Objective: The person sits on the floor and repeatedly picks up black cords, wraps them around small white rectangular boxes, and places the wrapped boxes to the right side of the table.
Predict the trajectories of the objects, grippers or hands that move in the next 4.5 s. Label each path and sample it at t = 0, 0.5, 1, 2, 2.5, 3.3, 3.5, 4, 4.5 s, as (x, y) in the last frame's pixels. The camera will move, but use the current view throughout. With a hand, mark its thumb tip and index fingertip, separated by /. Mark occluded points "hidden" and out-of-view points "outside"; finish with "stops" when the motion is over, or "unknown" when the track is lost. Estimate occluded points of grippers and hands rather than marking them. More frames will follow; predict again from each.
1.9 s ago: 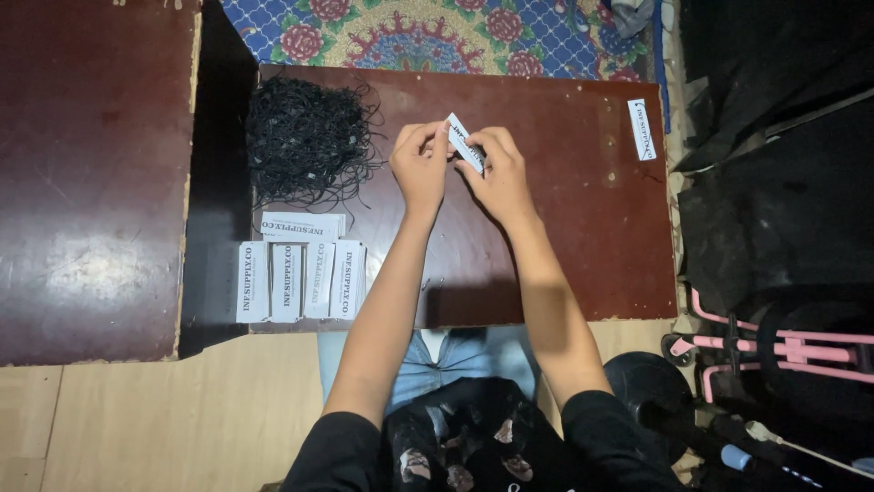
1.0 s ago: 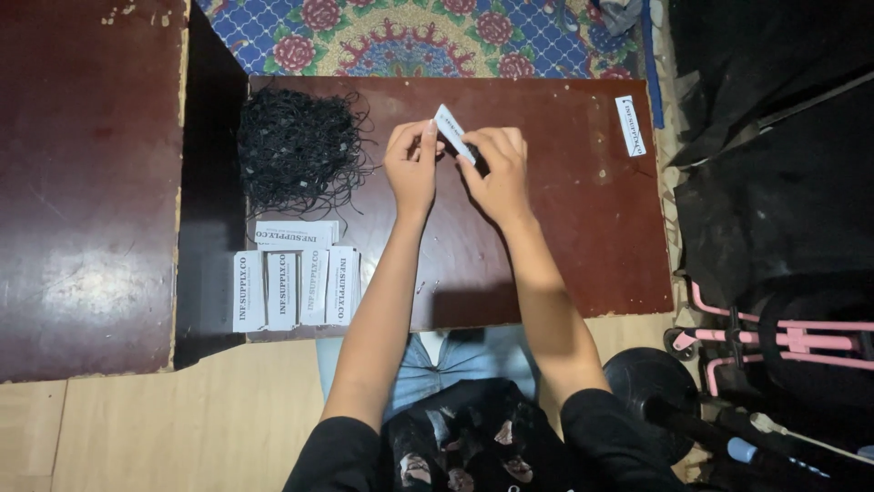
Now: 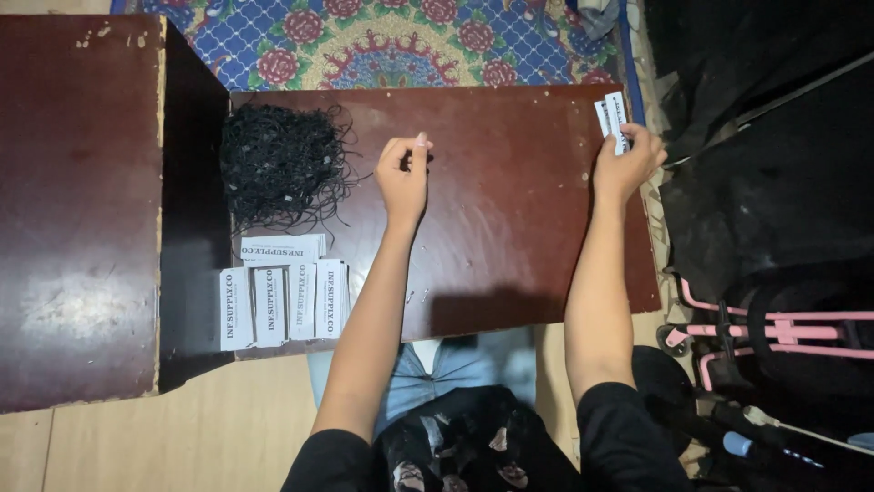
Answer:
thin black cord: hidden hidden hidden (445, 148) (463, 151) (450, 155) (451, 156) (448, 163) (444, 162)
left hand: (424, 137)/(431, 147) (419, 137)/(427, 147) (382, 141)/(397, 159) (439, 148)/(436, 149) (427, 146)/(425, 150) (450, 161)/(453, 154) (450, 161)/(452, 154) (432, 162)/(424, 172) (433, 156)/(433, 154)
right hand: (610, 140)/(624, 132) (605, 141)/(624, 134) (442, 172)/(436, 161) (454, 144)/(453, 132) (513, 131)/(515, 119) (456, 155)/(451, 144) (456, 154)/(451, 144) (339, 224)/(354, 214) (318, 274)/(316, 249)

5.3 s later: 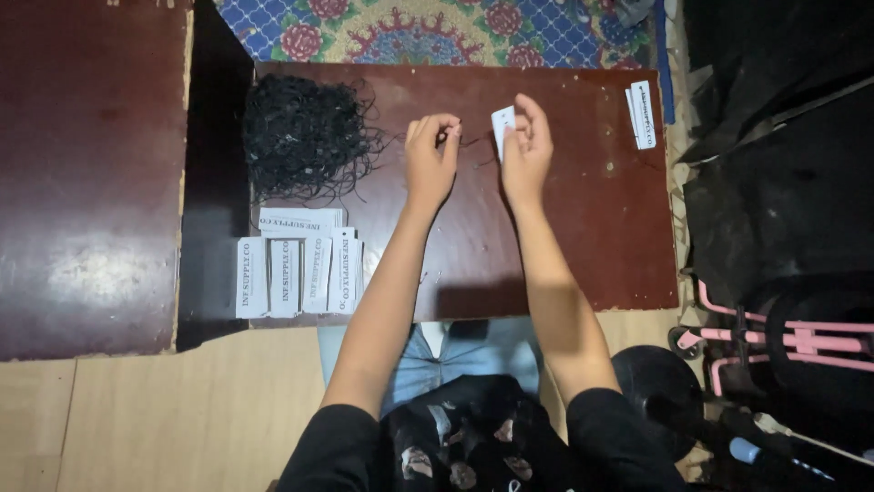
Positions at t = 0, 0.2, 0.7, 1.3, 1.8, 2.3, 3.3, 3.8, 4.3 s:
white printed tag: (505, 135) (485, 139) (478, 144) (471, 151) (471, 154) (462, 133) (448, 132) (446, 124) (450, 122)
left hand: (459, 128)/(458, 126) (459, 129)/(459, 124) (461, 133)/(465, 126) (467, 138)/(469, 130) (459, 130)/(465, 129) (434, 120)/(438, 116) (420, 116)/(424, 111) (415, 114)/(417, 107) (422, 115)/(423, 97)
right hand: (509, 129)/(520, 97) (490, 137)/(492, 115) (471, 142)/(473, 120) (471, 134)/(473, 127) (480, 134)/(479, 139) (495, 135)/(500, 132) (455, 165)/(456, 141) (460, 159)/(461, 134) (468, 152)/(466, 130)

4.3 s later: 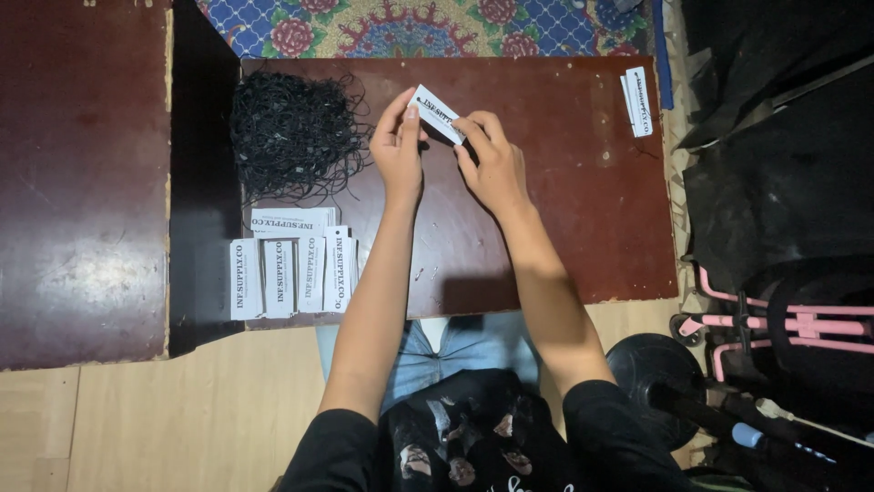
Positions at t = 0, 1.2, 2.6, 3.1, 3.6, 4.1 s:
white printed tag: (440, 116) (664, 93) (642, 95) (643, 95) (642, 102) (642, 102)
left hand: (412, 109)/(413, 91) (423, 109)/(424, 97) (424, 108)/(428, 98) (424, 109)/(428, 99) (392, 114)/(402, 109) (384, 116)/(390, 110)
right hand: (460, 146)/(457, 124) (648, 133)/(664, 118) (634, 90)/(659, 68) (626, 87)/(662, 68) (426, 167)/(416, 151) (418, 175)/(418, 181)

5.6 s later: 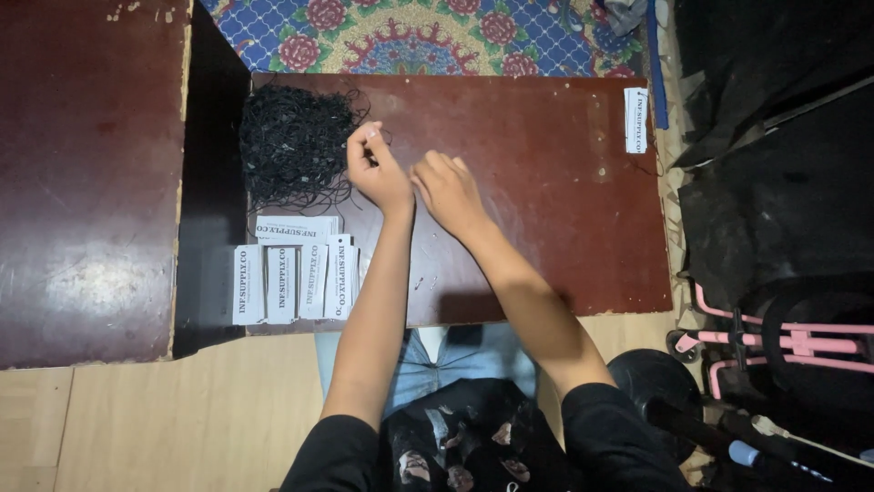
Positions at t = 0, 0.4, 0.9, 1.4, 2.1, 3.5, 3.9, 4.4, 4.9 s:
white printed tag: (341, 283) (341, 283) (341, 283) (341, 283) (341, 283) (369, 255) (488, 157) (478, 158) (469, 162)
thin black cord: hidden (447, 148) (491, 153) (468, 141) (451, 144) (461, 143) (461, 137) (464, 138) (466, 143)
left hand: (368, 128)/(380, 124) (438, 127)/(445, 133) (429, 129)/(432, 140) (470, 153)/(469, 129) (456, 143)/(457, 137) (444, 132)/(445, 130) (445, 130)/(448, 126) (459, 137)/(462, 130) (459, 143)/(463, 135)
right hand: (411, 176)/(417, 178) (453, 146)/(450, 145) (539, 122)/(542, 110) (467, 143)/(471, 135) (452, 146)/(455, 143) (366, 238)/(367, 202) (486, 137)/(489, 116) (479, 141)/(476, 125) (465, 143)/(464, 130)

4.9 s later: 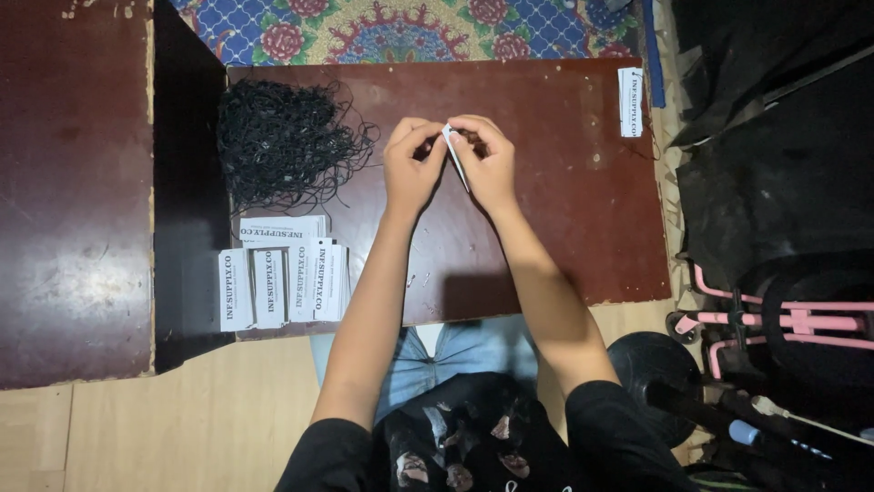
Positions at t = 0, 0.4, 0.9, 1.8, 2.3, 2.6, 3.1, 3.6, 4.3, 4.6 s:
white printed tag: (456, 156) (460, 159) (448, 139) (441, 137) (490, 97) (677, 55) (639, 95) (635, 98) stops
left hand: (445, 136)/(448, 128) (450, 136)/(455, 132) (426, 123)/(429, 123) (423, 122)/(427, 120) (445, 130)/(448, 123) (439, 127)/(446, 129) stops
right hand: (451, 136)/(450, 123) (458, 133)/(457, 131) (495, 124)/(497, 121) (438, 156)/(446, 136) (486, 120)/(498, 106) (656, 78)/(672, 68) (623, 109)/(645, 101) (621, 112)/(646, 103) (621, 109)/(647, 100) (613, 99)/(635, 84)

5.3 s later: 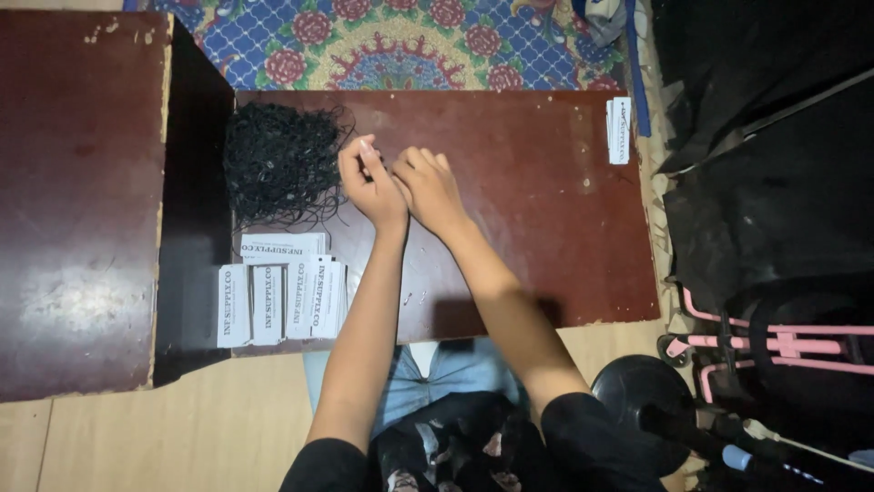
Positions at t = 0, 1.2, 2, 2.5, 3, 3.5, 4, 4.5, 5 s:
white printed tag: (325, 298) (325, 298) (325, 298) (325, 298) (325, 298) (325, 300) (453, 163) stops
thin black cord: hidden (446, 149) (446, 158) (436, 161) (426, 164) (426, 165) (432, 153) hidden hidden
left hand: (361, 145)/(373, 138) (439, 157)/(435, 134) (447, 168)/(447, 155) (426, 155)/(437, 147) (432, 158)/(428, 158) (428, 155)/(425, 157) (427, 151)/(428, 146) (439, 155)/(442, 150) (437, 155)/(439, 148)
right hand: (392, 180)/(394, 176) (452, 152)/(454, 137) (450, 162)/(450, 142) (386, 180)/(385, 176) (333, 264)/(333, 241) (316, 282)/(313, 257) (454, 150)/(448, 121) (451, 161)/(450, 139) (448, 162)/(442, 143)

